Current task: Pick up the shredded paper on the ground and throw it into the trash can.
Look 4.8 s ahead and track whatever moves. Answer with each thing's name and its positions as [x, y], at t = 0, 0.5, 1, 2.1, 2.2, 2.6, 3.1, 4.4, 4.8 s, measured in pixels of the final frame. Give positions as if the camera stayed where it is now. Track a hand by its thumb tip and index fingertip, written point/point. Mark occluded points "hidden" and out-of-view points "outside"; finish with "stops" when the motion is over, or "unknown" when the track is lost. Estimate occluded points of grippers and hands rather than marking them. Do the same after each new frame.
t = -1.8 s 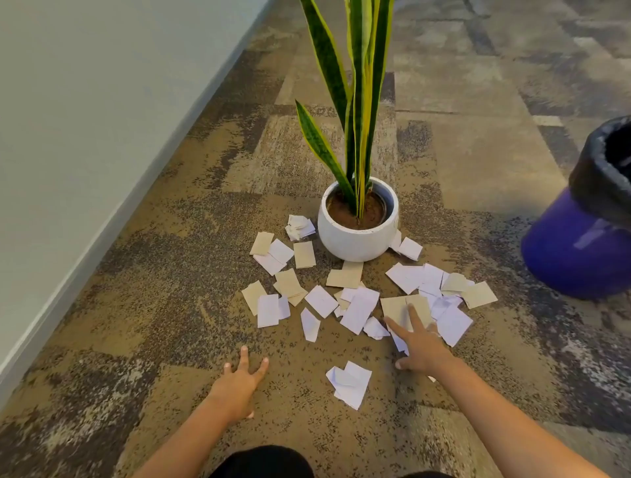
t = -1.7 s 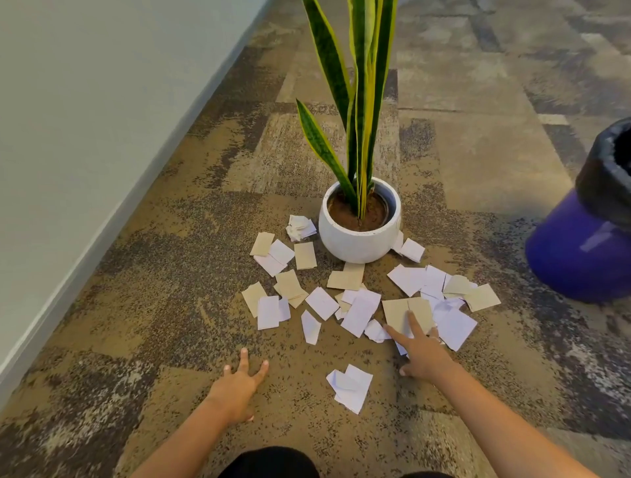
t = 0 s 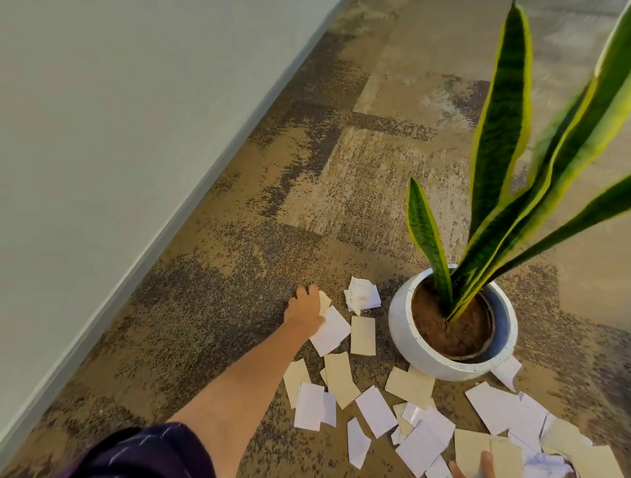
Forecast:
beige and white paper scraps: [327, 323] [329, 331] [324, 339] outside outside outside hidden hidden hidden
stack of beige and white paper scraps: [490, 455] [497, 459] [505, 464] outside outside outside hidden hidden hidden
handful of white and beige paper scraps: [420, 424] [420, 424] [420, 424] [420, 424] [420, 424] [420, 424] [418, 426] [429, 417] [526, 432]
left hand: [320, 318]/[312, 293] [321, 338]/[314, 325] [317, 341]/[307, 336] outside outside [531, 444]/[544, 457] [446, 437]/[448, 402] [439, 432]/[454, 411] outside/[578, 442]

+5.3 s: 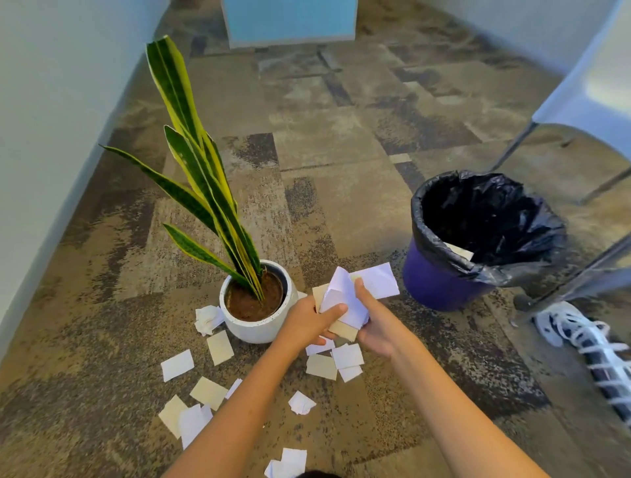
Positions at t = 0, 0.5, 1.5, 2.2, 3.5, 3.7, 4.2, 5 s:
handful of white and beige paper scraps: [350, 298] [434, 222] hidden hidden hidden hidden hidden hidden
bunch of white and beige paper slips: [187, 421] [187, 421] [187, 421] [190, 423] [240, 381] [254, 380] [273, 383] [301, 387]
beige paper slip: [209, 392] [209, 392] [209, 392] [209, 392] [209, 392] [216, 392] [215, 400] [246, 427]
left hand: [346, 301]/[340, 301] [333, 320]/[329, 321] [184, 395]/[188, 382] [199, 431]/[177, 399] [213, 370]/[215, 379] [208, 390]/[200, 372] [207, 397]/[202, 387] [236, 419]/[235, 410]
right hand: [350, 286]/[336, 288] [405, 229]/[417, 222] [359, 256]/[358, 243] [235, 428]/[250, 378] [238, 382]/[241, 375] [248, 379]/[254, 372] [266, 379]/[276, 373] [294, 380]/[308, 370]

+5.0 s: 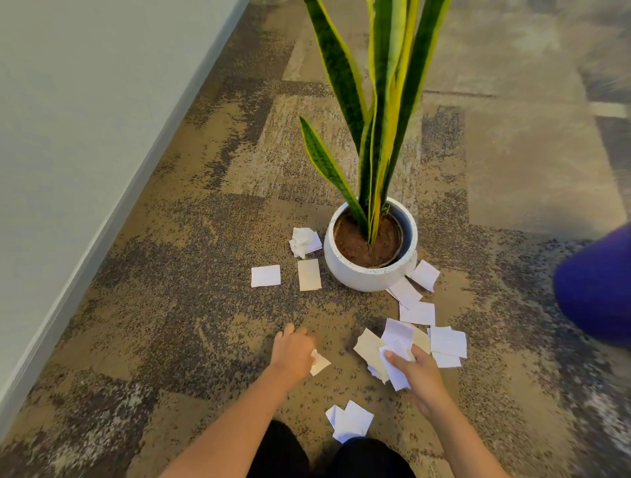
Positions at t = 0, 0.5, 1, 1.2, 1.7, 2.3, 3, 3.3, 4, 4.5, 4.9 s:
bunch of white and beige paper slips: [388, 353] [548, 317] outside outside hidden hidden hidden hidden hidden hidden hidden
beige paper slip: [317, 362] [495, 309] outside outside hidden hidden hidden hidden hidden hidden hidden
white paper slip: [265, 276] [265, 276] [265, 276] [265, 276] [265, 276] [265, 276] [270, 281] [252, 286] [252, 285] [264, 270] [289, 229]
small pile of torn paper scraps: [305, 241] [305, 241] [305, 241] [305, 241] [305, 241] [305, 241] [305, 241] [301, 239] [301, 266] [283, 277] [313, 247]
left hand: [312, 353]/[312, 343] [493, 302]/[485, 296] outside outside [620, 268]/[628, 272] [293, 298]/[302, 296] [260, 284]/[256, 269] [246, 296]/[240, 283] [246, 296]/[241, 283] [260, 276]/[259, 278] [281, 228]/[294, 239]
right hand: [389, 347]/[401, 340] [557, 332]/[562, 340] outside outside outside [330, 283]/[320, 272] [304, 277]/[288, 249] [307, 262]/[279, 230] [311, 274]/[295, 260] [286, 279]/[281, 274] [307, 248]/[319, 232]

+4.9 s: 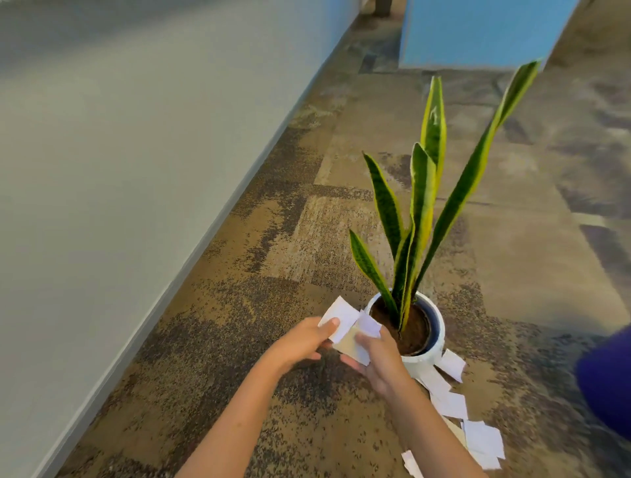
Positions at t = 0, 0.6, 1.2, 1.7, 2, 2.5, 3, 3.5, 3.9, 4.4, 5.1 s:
white paper slip: [339, 317] [539, 380] outside hidden hidden hidden hidden hidden hidden hidden hidden
small pile of torn paper scraps: [359, 335] [533, 369] outside hidden hidden hidden hidden hidden hidden hidden hidden
white paper scraps: hidden outside outside outside outside outside outside [401, 449] [419, 424] [396, 429] [403, 423]
white and beige paper slips: [477, 441] [477, 441] [477, 441] [477, 441] [477, 441] [477, 441] [477, 441] [477, 441] [464, 439] [455, 439] [439, 450]
left hand: [338, 318]/[345, 327] [561, 423]/[530, 383] [571, 412]/[564, 423] [468, 419]/[469, 417] [412, 454]/[418, 439] outside outside [390, 452]/[389, 447] [407, 437]/[401, 417] [383, 442]/[377, 424] [395, 436]/[392, 420]
right hand: [355, 336]/[363, 321] [522, 374]/[521, 361] outside outside [620, 404]/[608, 382] outside/[454, 462] outside/[424, 451] [414, 468]/[420, 455] [448, 441]/[461, 427] [438, 446]/[457, 419] [441, 438]/[448, 436]

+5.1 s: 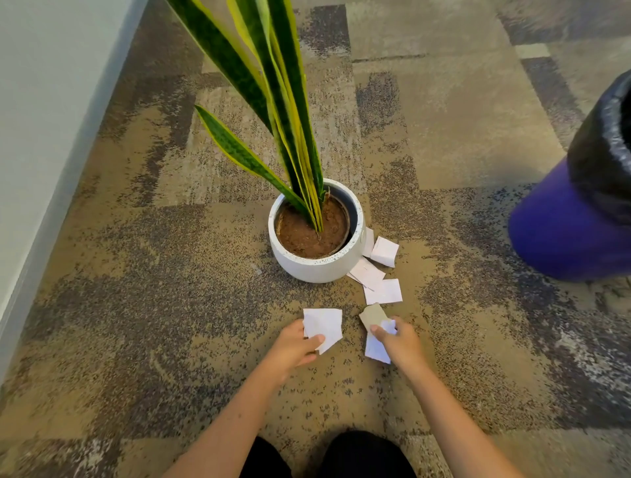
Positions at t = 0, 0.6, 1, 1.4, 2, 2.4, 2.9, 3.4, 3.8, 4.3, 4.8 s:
white paper scraps: [322, 328] [304, 322] [310, 322] [319, 336] [299, 331] [326, 345] outside outside outside hidden hidden
white and beige paper slips: [379, 333] [312, 318] [319, 322] [330, 336] [319, 320] [349, 306] [609, 241] outside outside hidden hidden
left hand: [323, 339]/[321, 324] [299, 331]/[295, 297] [249, 281]/[256, 256] [248, 274]/[252, 263] [243, 292]/[251, 288] [271, 310]/[281, 307] outside outside outside outside [412, 238]/[419, 238]
right hand: [370, 327]/[381, 321] [300, 317]/[306, 308] [309, 322]/[315, 313] [317, 334]/[323, 325] [298, 325]/[311, 311] [329, 326]/[343, 300] outside outside outside outside [468, 221]/[467, 200]

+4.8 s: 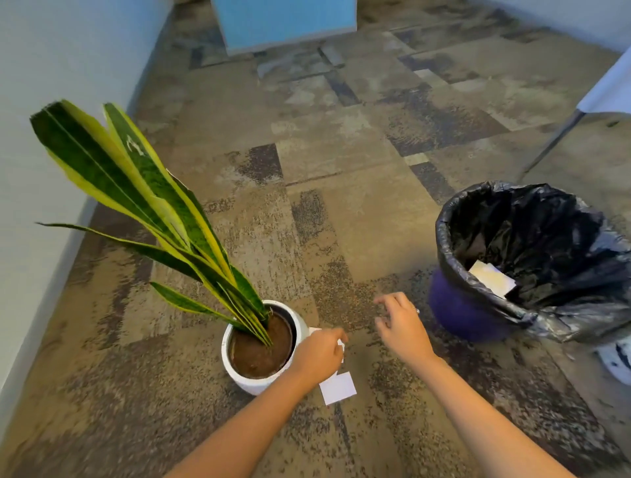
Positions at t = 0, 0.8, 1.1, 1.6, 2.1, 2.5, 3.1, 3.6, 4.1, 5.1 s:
bunch of white paper slips: [336, 382] [328, 371] [330, 372] [347, 380] [351, 390] [346, 390] [342, 399] [364, 390] [431, 308] [526, 289]
left hand: [337, 345]/[345, 341] [341, 427]/[331, 386] [331, 406]/[333, 383] [344, 397]/[328, 366] [341, 401]/[323, 375] [333, 401]/[320, 380] [335, 403]/[321, 387] [356, 386]/[346, 375] [416, 297]/[404, 286] [484, 262]/[480, 240]
right hand: [376, 322]/[372, 305] [334, 379]/[313, 336] [341, 380]/[322, 355] [361, 388]/[353, 378] [371, 399]/[364, 362] [375, 370]/[379, 357] [356, 392]/[355, 379] [384, 385]/[382, 380] [455, 308]/[458, 310] [552, 256]/[541, 238]

